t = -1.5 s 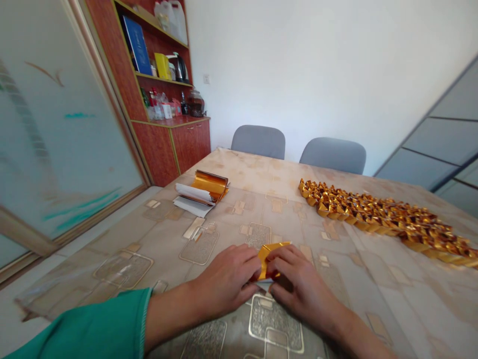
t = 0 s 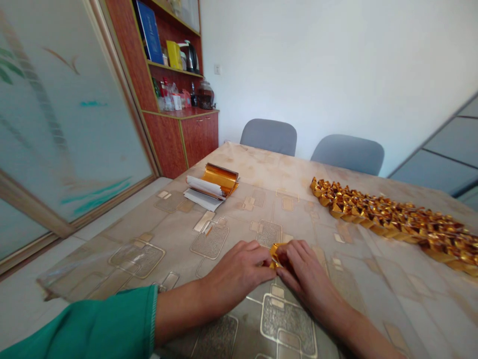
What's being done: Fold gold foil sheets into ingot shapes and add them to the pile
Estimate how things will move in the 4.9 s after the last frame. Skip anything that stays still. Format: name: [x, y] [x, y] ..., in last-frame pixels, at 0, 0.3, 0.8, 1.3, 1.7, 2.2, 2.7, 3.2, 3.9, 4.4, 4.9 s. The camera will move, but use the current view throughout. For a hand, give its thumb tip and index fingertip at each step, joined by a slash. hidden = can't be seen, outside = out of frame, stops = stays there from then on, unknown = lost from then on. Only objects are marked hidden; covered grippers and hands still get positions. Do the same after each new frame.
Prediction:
folded gold foil sheet: [275, 257] [277, 259] [279, 258] [278, 259] [280, 265] [282, 242] [285, 241] [286, 243] [295, 261] [286, 272] [289, 276]
left hand: [273, 281]/[274, 279] [273, 284]/[275, 280] [272, 269]/[276, 273] [274, 264]/[278, 257] [281, 252]/[278, 258] [272, 229]/[264, 246] [272, 228]/[272, 240] [274, 229]/[272, 242] [298, 260]/[287, 255] [277, 294]/[283, 264] [275, 280]/[269, 281]
right hand: [276, 266]/[277, 264] [284, 266]/[282, 266] [280, 260]/[279, 265] [285, 245]/[280, 246] [285, 248]/[285, 254] [312, 230]/[302, 236] [279, 257]/[275, 258] [318, 236]/[308, 218] [287, 265]/[291, 271] [295, 261]/[300, 268] [302, 287]/[298, 291]

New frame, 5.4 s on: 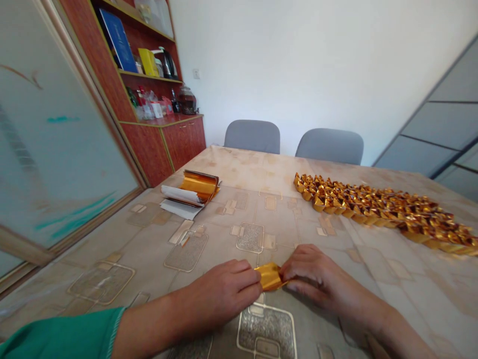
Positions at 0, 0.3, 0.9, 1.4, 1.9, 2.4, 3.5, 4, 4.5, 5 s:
folded gold foil sheet: [270, 276] [269, 275] [270, 272] [271, 274] [271, 275] [270, 274] [268, 272] [273, 265] [280, 259] [279, 252]
left hand: [257, 294]/[262, 295] [251, 294]/[261, 298] [250, 301]/[269, 287] [254, 299]/[270, 290] [250, 299]/[268, 295] [248, 301]/[278, 285] [263, 272]/[258, 268] [269, 265]/[265, 273] [268, 256]/[263, 265] [275, 252]/[269, 260]
right hand: [283, 286]/[282, 292] [277, 270]/[277, 276] [278, 265]/[280, 272] [276, 267]/[279, 271] [276, 268]/[279, 265] [274, 267]/[275, 269] [274, 266]/[272, 264] [271, 265]/[275, 270] [299, 243]/[304, 253] [281, 251]/[278, 254]

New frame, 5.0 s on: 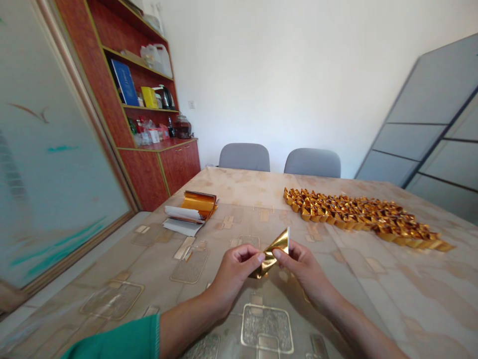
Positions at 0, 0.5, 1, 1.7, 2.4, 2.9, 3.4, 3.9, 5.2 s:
folded gold foil sheet: [272, 254] [270, 269] [266, 260] [263, 262] [264, 266] [265, 272] [261, 265] [259, 266] [258, 259]
left hand: [268, 254]/[264, 263] [273, 271]/[266, 273] [268, 262]/[262, 263] [265, 253]/[262, 258] [268, 255]/[264, 258] [269, 259]/[264, 265] [265, 251]/[263, 253] [263, 252]/[258, 250] [261, 255]/[258, 250]
right hand: [273, 252]/[272, 257] [274, 251]/[281, 262] [269, 262]/[277, 271] [270, 262]/[274, 275] [268, 261]/[272, 271] [269, 260]/[274, 272] [265, 262]/[264, 255] [264, 277]/[259, 274] [268, 286]/[261, 285]

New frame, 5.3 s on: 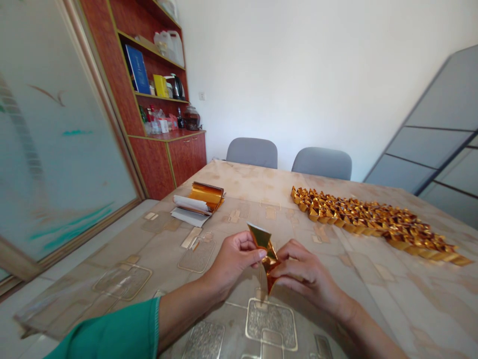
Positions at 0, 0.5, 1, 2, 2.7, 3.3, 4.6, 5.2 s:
folded gold foil sheet: [267, 255] [267, 245] [268, 247] [267, 246] [266, 256] [271, 249] [268, 240] [268, 239]
left hand: [270, 252]/[267, 246] [271, 251]/[267, 242] [276, 256]/[273, 248] [272, 250]/[271, 247] [269, 246]/[255, 250] [274, 267]/[268, 245] [273, 256]/[268, 246] [272, 253]/[270, 246]
right hand: [274, 283]/[270, 283] [279, 257]/[278, 263] [279, 250]/[282, 260] [275, 255]/[280, 265] [271, 273]/[264, 276] [277, 275]/[273, 275] [277, 253]/[280, 264] [279, 252]/[282, 264]

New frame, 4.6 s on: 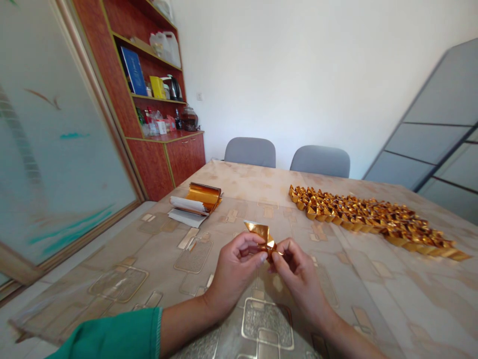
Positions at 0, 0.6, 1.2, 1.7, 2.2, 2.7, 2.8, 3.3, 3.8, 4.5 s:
folded gold foil sheet: [264, 239] [264, 238] [265, 242] [263, 244] [263, 244] [260, 244] [261, 244] [263, 246] [261, 244] [263, 250]
left hand: [269, 255]/[264, 245] [268, 252]/[266, 245] [268, 250]/[253, 251] [270, 254]/[262, 247] [270, 252]/[262, 246] [265, 249]/[257, 242] [265, 250]/[257, 242] [269, 255]/[263, 244] [268, 252]/[262, 241] [270, 260]/[264, 246]
right hand: [273, 253]/[276, 263] [274, 251]/[278, 263] [270, 255]/[277, 264] [267, 258]/[278, 268] [270, 254]/[274, 266] [269, 254]/[273, 259] [269, 252]/[277, 267] [268, 256]/[277, 270] [268, 256]/[274, 272] [268, 254]/[279, 273]

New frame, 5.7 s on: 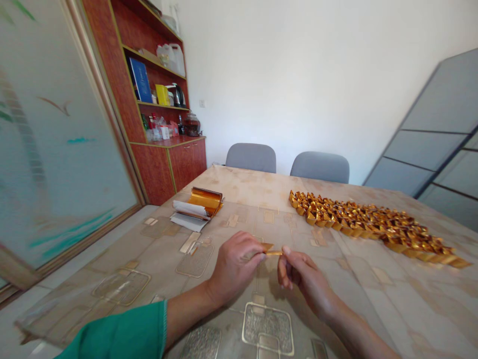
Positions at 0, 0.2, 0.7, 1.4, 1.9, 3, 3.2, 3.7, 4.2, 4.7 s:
folded gold foil sheet: [269, 250] [263, 247] [265, 258] [265, 265] [268, 251] [270, 259] [268, 256] stops
left hand: [267, 254]/[268, 258] [263, 244]/[257, 249] [265, 247]/[257, 251] [267, 257]/[258, 258] [270, 256]/[262, 260] [274, 261]/[267, 268] [271, 257]/[265, 261] [272, 259]/[267, 264] [267, 252]/[262, 258] [268, 253]/[264, 252]
right hand: [283, 247]/[283, 277] [285, 246]/[282, 256] [271, 257]/[274, 256] [265, 277]/[253, 274] [271, 258]/[275, 269] [268, 262]/[279, 267] [271, 262]/[278, 263] [269, 260]/[274, 270] [273, 256]/[280, 273] [271, 257]/[277, 273]

